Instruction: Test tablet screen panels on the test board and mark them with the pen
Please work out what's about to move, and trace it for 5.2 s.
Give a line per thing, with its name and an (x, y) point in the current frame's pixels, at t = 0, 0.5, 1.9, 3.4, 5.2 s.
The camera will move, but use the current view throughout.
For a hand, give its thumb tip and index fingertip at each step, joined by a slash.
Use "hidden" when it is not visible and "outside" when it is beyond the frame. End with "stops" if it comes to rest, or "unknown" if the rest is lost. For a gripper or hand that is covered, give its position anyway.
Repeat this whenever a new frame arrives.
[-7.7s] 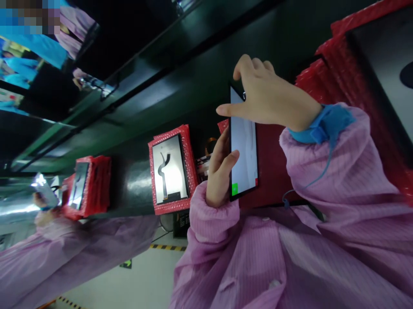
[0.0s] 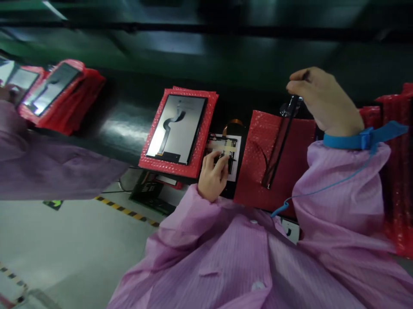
tablet screen panel with ribbon cable: (281, 142) (282, 141) (269, 157) (271, 158) (178, 130)
left hand: (227, 164)/(230, 157) (234, 175)/(232, 160) (240, 144)/(247, 138) (219, 134)/(223, 123) (151, 138)/(150, 139)
right hand: (289, 85)/(287, 83) (290, 83)/(288, 83) (254, 141)/(251, 143) (269, 132)/(260, 141) (286, 113)/(299, 91)

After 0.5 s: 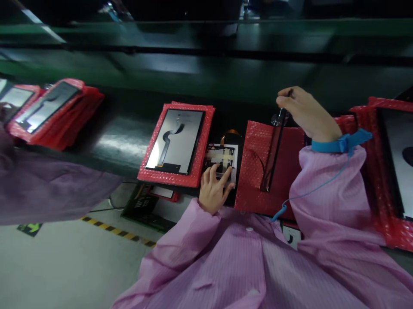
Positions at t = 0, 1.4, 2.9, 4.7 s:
tablet screen panel with ribbon cable: (274, 148) (264, 163) (266, 164) (176, 142)
left hand: (232, 182)/(230, 167) (237, 152)/(243, 147) (218, 144)/(221, 134) (150, 150)/(148, 151)
right hand: (277, 99)/(275, 98) (250, 149)/(247, 150) (262, 140)/(255, 149) (276, 123)/(285, 104)

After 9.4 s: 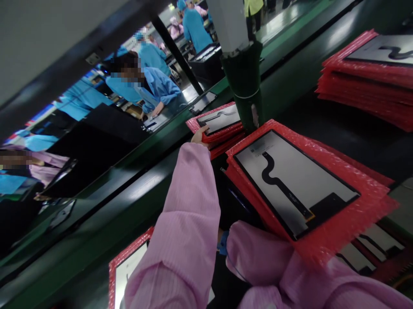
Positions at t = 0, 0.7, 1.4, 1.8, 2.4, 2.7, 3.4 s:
bunch of screen panels in red bubble wrap: (218, 120) (208, 122) (182, 217) (200, 275) (232, 294) (235, 285) (235, 280)
left hand: (209, 122)/(208, 125) (192, 125)/(197, 127) unknown

